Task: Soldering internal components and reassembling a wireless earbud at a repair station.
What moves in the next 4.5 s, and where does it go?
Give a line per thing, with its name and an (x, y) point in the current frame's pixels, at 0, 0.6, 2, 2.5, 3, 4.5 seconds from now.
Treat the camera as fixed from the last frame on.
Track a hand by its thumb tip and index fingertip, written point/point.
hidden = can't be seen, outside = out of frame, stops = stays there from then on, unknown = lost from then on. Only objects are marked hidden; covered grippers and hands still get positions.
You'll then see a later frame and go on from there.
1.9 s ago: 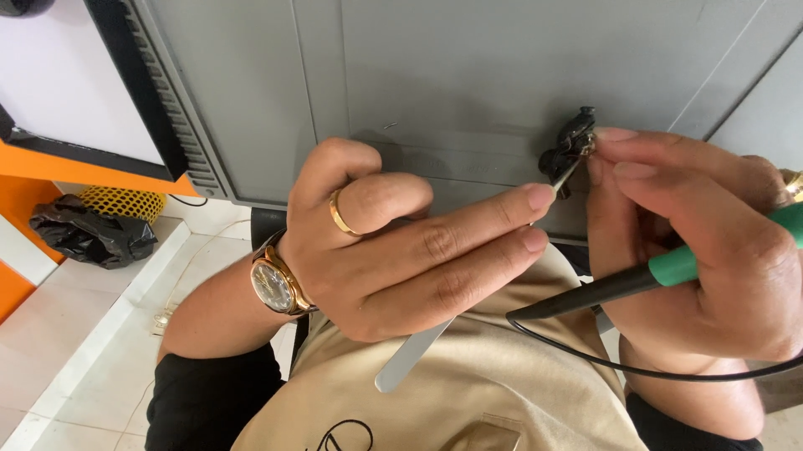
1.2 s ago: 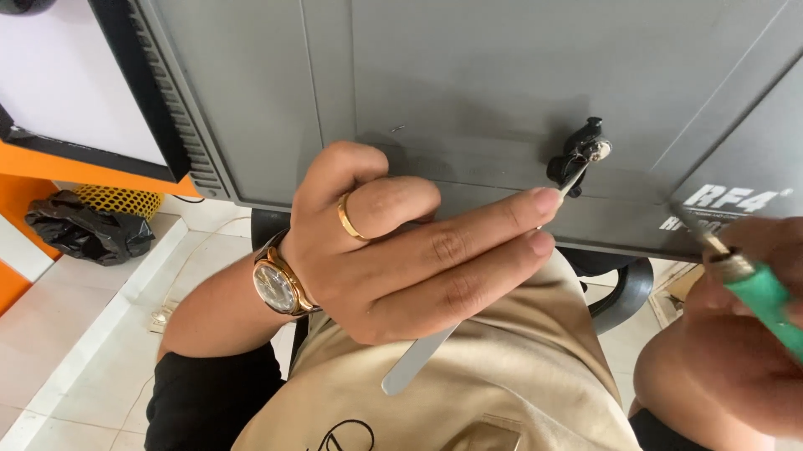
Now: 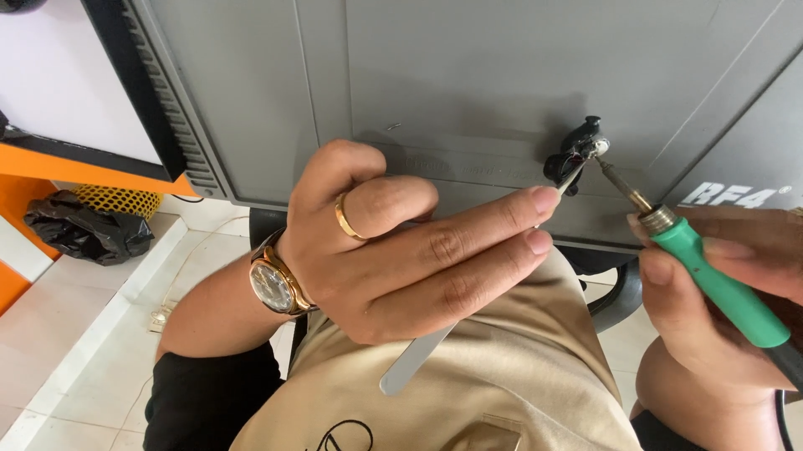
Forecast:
metal tweezers: (482, 278) (479, 277) outside (134, 88) (478, 223) outside
left hand: (521, 232)/(527, 229) (517, 233)/(528, 228) outside/(33, 290) (212, 162)/outside (443, 236)/(320, 291) outside

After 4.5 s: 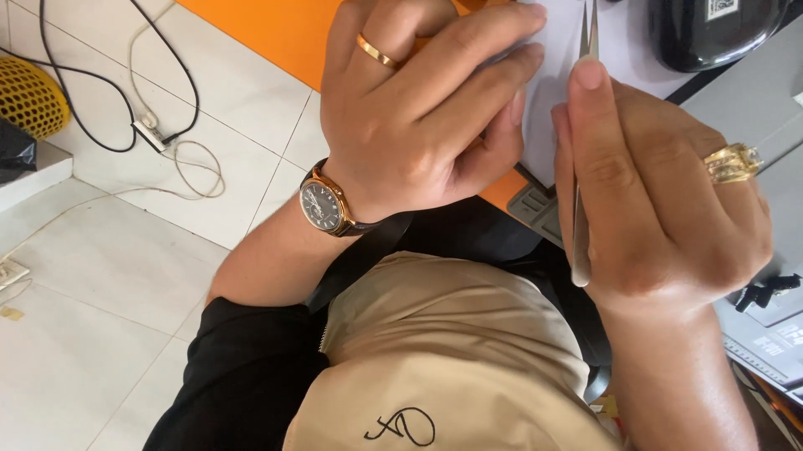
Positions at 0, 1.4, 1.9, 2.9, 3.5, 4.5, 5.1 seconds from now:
black wireless earbud: (765, 292) (765, 292) (765, 292) (777, 272) outside (757, 273) (775, 270)
metal tweezers: (583, 138) outside outside outside outside (792, 361) (785, 356)
left hand: (510, 75)/(523, 64) (580, 208)/(607, 143) (748, 318)/(753, 292) outside outside (800, 284)/(780, 279) outside
right hand: (576, 107)/(583, 68) outside outside (802, 337)/(802, 333) outside (772, 335)/(785, 335) (759, 328)/(774, 327)

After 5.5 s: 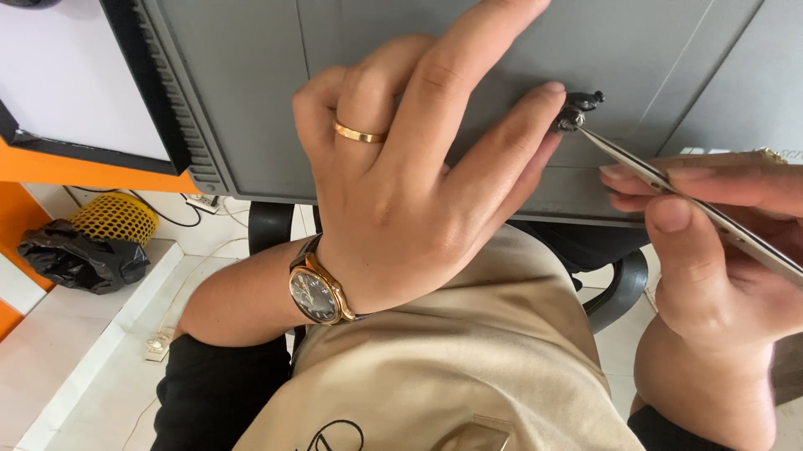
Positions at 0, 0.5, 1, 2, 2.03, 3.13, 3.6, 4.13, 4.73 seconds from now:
black wireless earbud: (573, 110) (556, 113) (559, 109) (563, 95) (563, 95) hidden hidden (561, 105) (562, 119)
metal tweezers: (703, 210) (706, 211) (707, 211) (706, 206) (705, 206) (707, 203) (705, 204) (702, 220) (706, 185)
left hand: (523, 95)/(543, 108) (548, 95)/(591, 120) (554, 70)/(556, 137) (535, 63)/(551, 128) (536, 64)/(553, 127) (528, 90)/(612, 81) (507, 99)/(608, 61) (429, 123)/(534, 69) (487, 129)/(518, 109)
right hand: (671, 191)/(689, 181) (672, 193)/(685, 177) (673, 193)/(684, 182) (695, 199)/(696, 178) (694, 199)/(694, 178) (691, 192)/(693, 173) (693, 199)/(690, 174) (663, 185)/(601, 137) (663, 181)/(582, 122)

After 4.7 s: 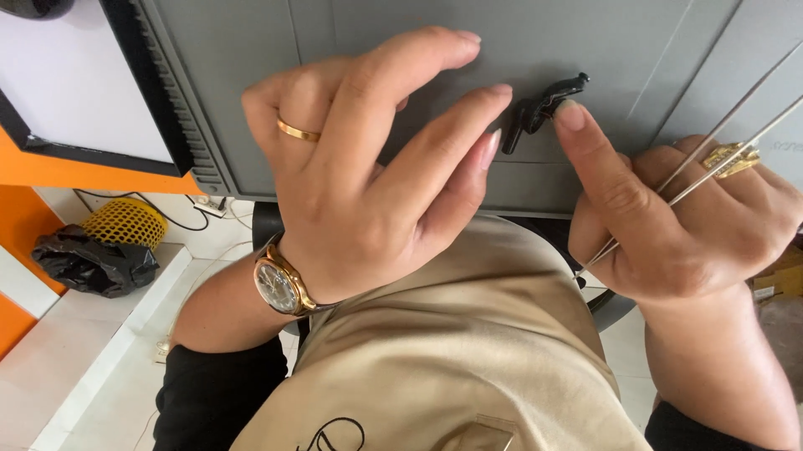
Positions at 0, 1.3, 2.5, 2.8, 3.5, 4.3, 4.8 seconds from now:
black wireless earbud: (543, 108) (589, 223) (597, 314) (618, 392) (604, 349) (600, 354) (601, 365)
metal tweezers: (696, 173) (767, 247) (759, 247) (747, 237) outside outside (796, 273)
left hand: (470, 119)/(503, 99) (553, 232)/(555, 189) (521, 270)/(576, 267) (555, 315)/(586, 302) (573, 277)/(593, 241) (528, 257)/(591, 260) (540, 274)/(595, 267)
right hand: (655, 171)/(571, 114) (593, 206)/(614, 212) (570, 259)/(620, 245) (576, 310)/(664, 257) (617, 270)/(638, 236) (634, 264)/(654, 241) (617, 260)/(643, 244)

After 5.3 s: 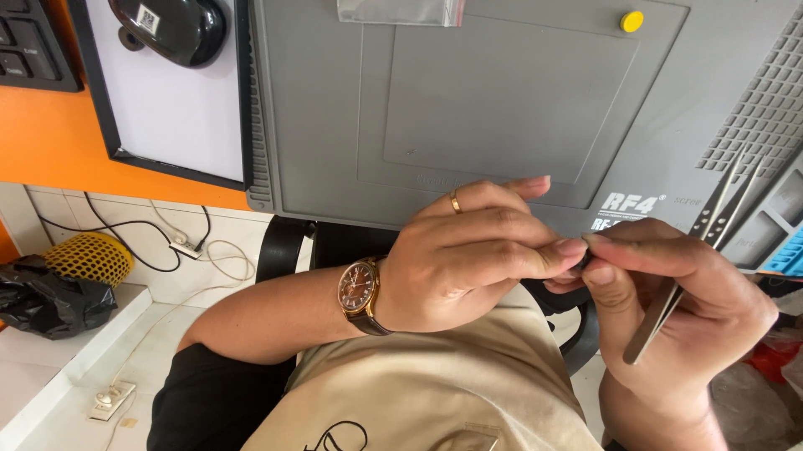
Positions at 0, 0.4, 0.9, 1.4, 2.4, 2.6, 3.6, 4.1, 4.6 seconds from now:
black wireless earbud: (582, 261) (575, 279) (558, 289) (542, 301) (534, 267) (537, 265) (575, 258) (558, 287) (545, 326)
metal tweezers: (690, 257) (716, 277) (680, 269) (663, 299) (641, 252) (650, 251) (630, 225) (607, 256) (561, 272)
left hand: (544, 260)/(574, 257) (564, 300)/(573, 253) (540, 282)/(534, 279) (527, 299)/(529, 279) (517, 269)/(484, 264) (515, 268)/(485, 261) (472, 266)/(478, 267) (505, 259)/(491, 275) (509, 302)/(509, 311)
right hand: (592, 260)/(600, 248) (588, 277)/(603, 267) (563, 276)/(578, 281) (557, 302)/(571, 290) (556, 265)/(552, 254) (548, 271)/(552, 256) (574, 256)/(583, 236) (553, 298)/(553, 268) (543, 308)/(527, 320)

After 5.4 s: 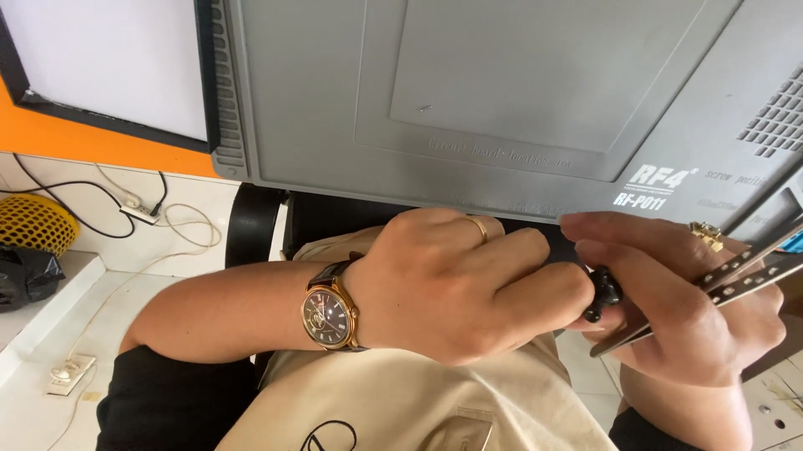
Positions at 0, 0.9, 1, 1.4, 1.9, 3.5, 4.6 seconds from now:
black wireless earbud: (602, 292) (579, 265) (580, 248) (582, 263) (581, 277) (435, 259) (413, 289)
metal tweezers: (709, 288) (687, 308) (691, 290) (687, 301) (675, 313) (697, 90) (783, 74)
left hand: (563, 270)/(526, 295) (554, 268)/(540, 266) (559, 269)/(560, 243) (553, 277)/(560, 259) (578, 318)/(553, 267) (418, 202)/(466, 222) (411, 306)/(419, 243)
right hand: (603, 290)/(603, 253) (565, 281)/(591, 220) (579, 278)/(598, 200) (565, 295)/(591, 211) (548, 301)/(592, 234) (802, 106)/(726, 66) outside

